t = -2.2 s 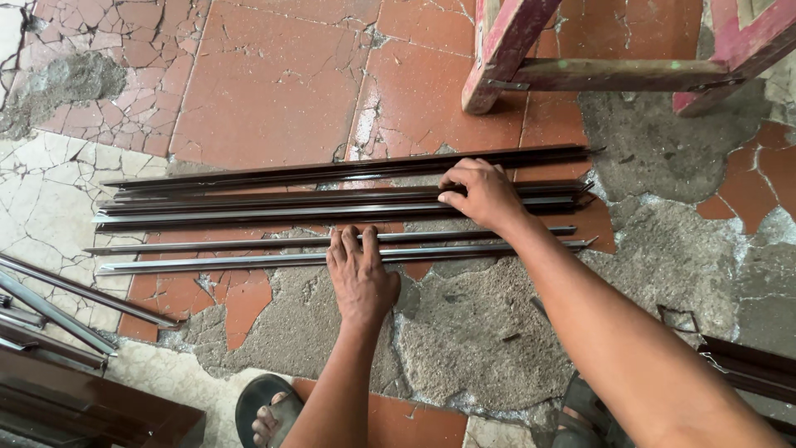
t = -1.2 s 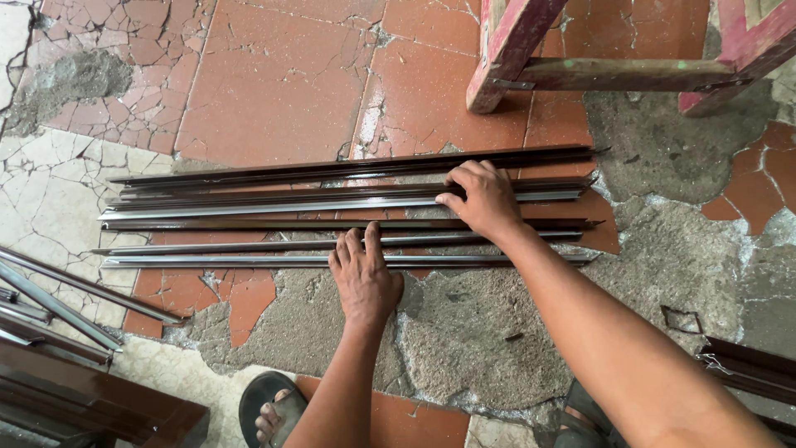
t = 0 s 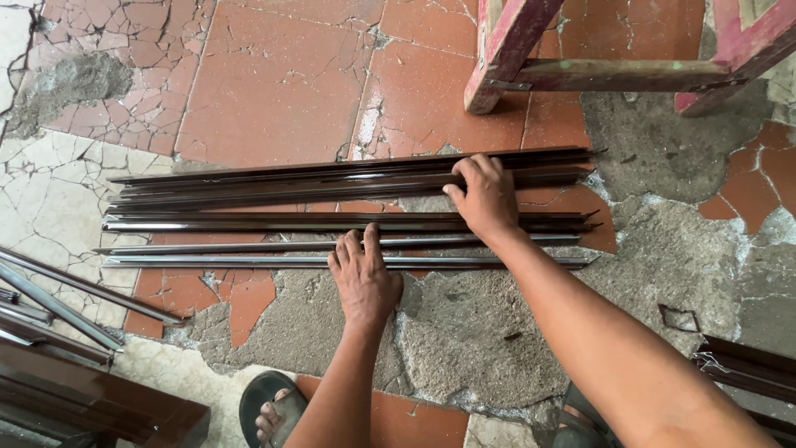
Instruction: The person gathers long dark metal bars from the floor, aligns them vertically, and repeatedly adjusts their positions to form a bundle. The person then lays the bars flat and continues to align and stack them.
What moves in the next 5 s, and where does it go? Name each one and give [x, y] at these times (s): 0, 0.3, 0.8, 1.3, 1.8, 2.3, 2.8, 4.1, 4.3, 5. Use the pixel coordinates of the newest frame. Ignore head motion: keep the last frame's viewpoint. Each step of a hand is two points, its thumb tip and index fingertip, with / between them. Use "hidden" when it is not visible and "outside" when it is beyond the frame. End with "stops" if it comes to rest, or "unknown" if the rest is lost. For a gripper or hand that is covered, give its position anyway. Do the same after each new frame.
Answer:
bundle of long dark metal bars: [348, 203] [347, 207] [350, 199] [353, 200] [363, 202] [361, 195] [354, 203] [373, 223] [389, 217] hidden
left hand: [380, 278]/[367, 225] [382, 274]/[366, 224] [380, 272]/[367, 236] [371, 287]/[358, 255] [358, 284]/[337, 256] [375, 253]/[372, 201] [393, 208]/[389, 148] [408, 229]/[401, 196] [419, 221]/[414, 186] unknown
right hand: [443, 191]/[455, 176] [431, 235]/[435, 214] [438, 205]/[448, 200] [418, 244]/[424, 236] [431, 265]/[425, 250] [437, 235]/[436, 213] [426, 214]/[444, 222] [434, 185]/[433, 199] [450, 168]/[448, 177] unknown

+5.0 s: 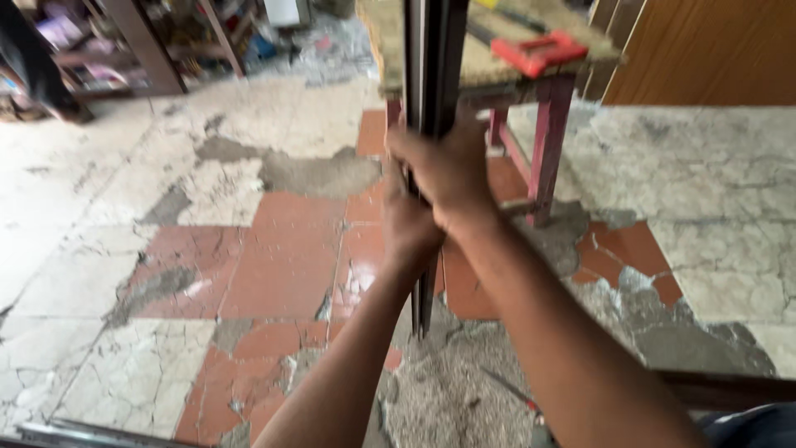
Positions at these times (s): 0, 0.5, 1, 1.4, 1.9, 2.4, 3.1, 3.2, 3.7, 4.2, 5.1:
bundle of long dark metal bars: [429, 156] [447, 125] [460, 119] [447, 122] [470, 130] [409, 125] [405, 121] [407, 120] [413, 126] [426, 118] [433, 123]
left hand: [462, 186]/[417, 154] [469, 204]/[439, 169] [477, 215]/[462, 187] [473, 241]/[449, 201] [458, 259]/[461, 235] [421, 64]/outside [400, 59]/[399, 18] [401, 57]/[396, 18] [413, 66]/[407, 17] [404, 60]/[404, 1] [396, 104]/[415, 77]
right hand: [395, 134]/[404, 132] [390, 151]/[420, 118] [402, 156]/[422, 144] [387, 192]/[404, 196] [410, 171]/[442, 125] [359, 187]/[391, 149] [420, 143]/[400, 133] [421, 140]/[404, 133] [435, 157]/[435, 128] [427, 147]/[429, 126] [408, 173]/[410, 146]

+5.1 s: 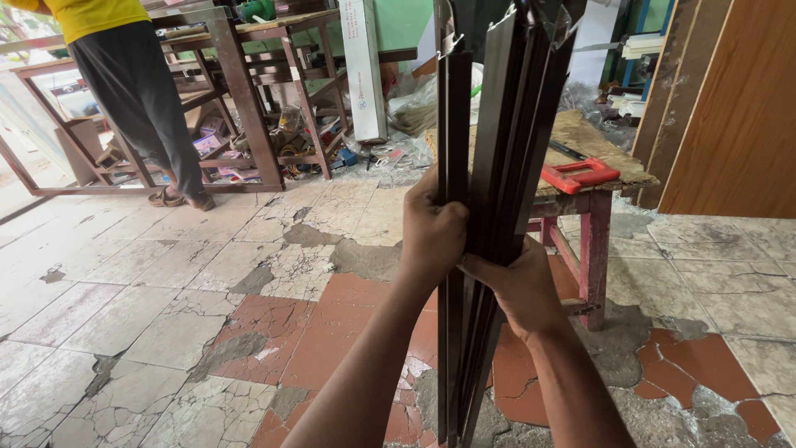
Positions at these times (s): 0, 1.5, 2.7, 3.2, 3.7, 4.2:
bundle of long dark metal bars: [483, 224] [467, 227] [470, 235] [463, 246] [473, 256] [470, 258]
left hand: [456, 210]/[470, 194] [441, 220]/[449, 206] [446, 233]/[463, 222] [435, 236]/[456, 224] [435, 238]/[437, 234] [420, 233]/[423, 227]
right hand: [462, 258]/[465, 239] [451, 258]/[458, 232] [454, 254]/[460, 229] [464, 250]/[464, 229] [461, 251]/[465, 229] [473, 249]/[483, 237]

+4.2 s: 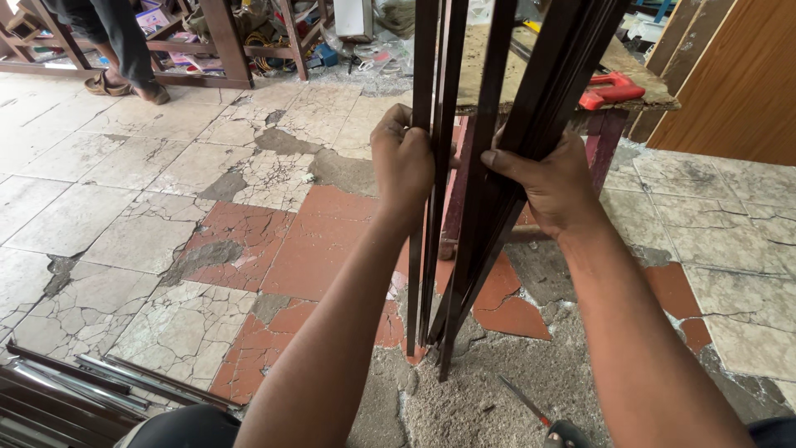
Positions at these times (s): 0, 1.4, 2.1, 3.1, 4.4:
bundle of long dark metal bars: [479, 168] [470, 139] [464, 147] [463, 137] [457, 173]
left hand: [421, 136]/[426, 128] [446, 137]/[454, 122] [443, 146]/[450, 123] [440, 146]/[453, 122] [438, 139]/[442, 117]
right hand: [485, 157]/[500, 142] [469, 168]/[473, 143] [469, 160]/[470, 142] [468, 160]/[465, 143] [457, 160]/[464, 141]

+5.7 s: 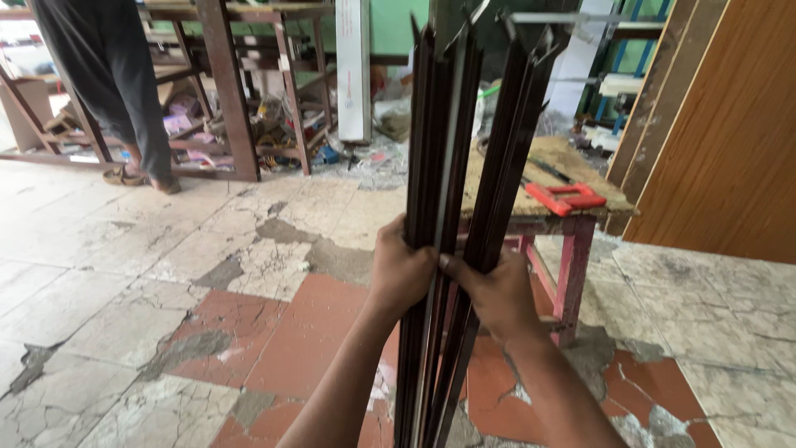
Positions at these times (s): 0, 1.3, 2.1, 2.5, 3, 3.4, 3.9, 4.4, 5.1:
bundle of long dark metal bars: [448, 236] [440, 235] [425, 242] [426, 245] [427, 252] [433, 248] [460, 251] [489, 251] [461, 241]
left hand: [428, 248]/[442, 223] [416, 247]/[420, 231] [414, 244]/[409, 235] [413, 245]/[409, 239] [415, 245]/[413, 234] [426, 250]/[425, 234] [445, 274]/[440, 215] [476, 286]/[454, 213] [477, 271]/[441, 208]
right hand: [444, 260]/[444, 250] [442, 263]/[437, 256] [451, 261]/[451, 253] [459, 256]/[455, 253] [458, 255]/[453, 249] [460, 252]/[454, 241] [456, 270]/[450, 250] [445, 280]/[462, 252] [415, 302]/[434, 277]

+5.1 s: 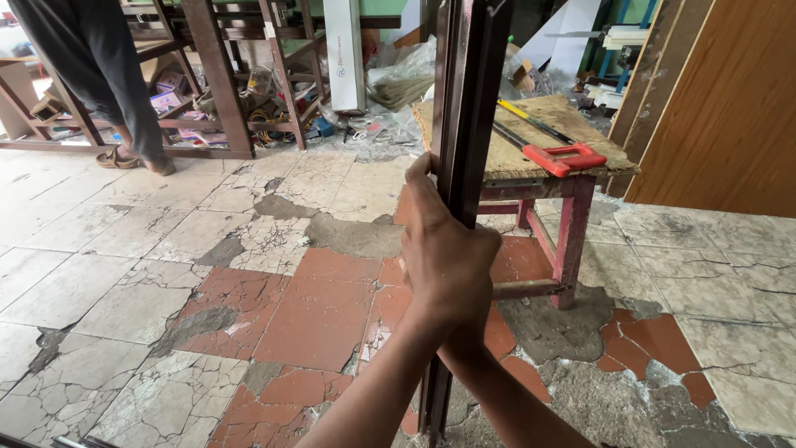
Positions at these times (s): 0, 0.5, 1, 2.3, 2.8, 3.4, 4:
bundle of long dark metal bars: [458, 205] [454, 218] [448, 248] [446, 290] [445, 289] [463, 237] [461, 220]
left hand: [474, 234]/[436, 171] [465, 233]/[465, 171] [472, 229]/[473, 219] [470, 236]/[474, 234] [480, 223]/[485, 228] [486, 245]/[484, 239] [483, 231]/[484, 226]
right hand: [413, 269]/[432, 244] [408, 278]/[435, 246] [411, 282]/[427, 259] [408, 284]/[422, 277] [404, 277]/[438, 259] [413, 289]/[435, 264] [476, 197]/[498, 175]

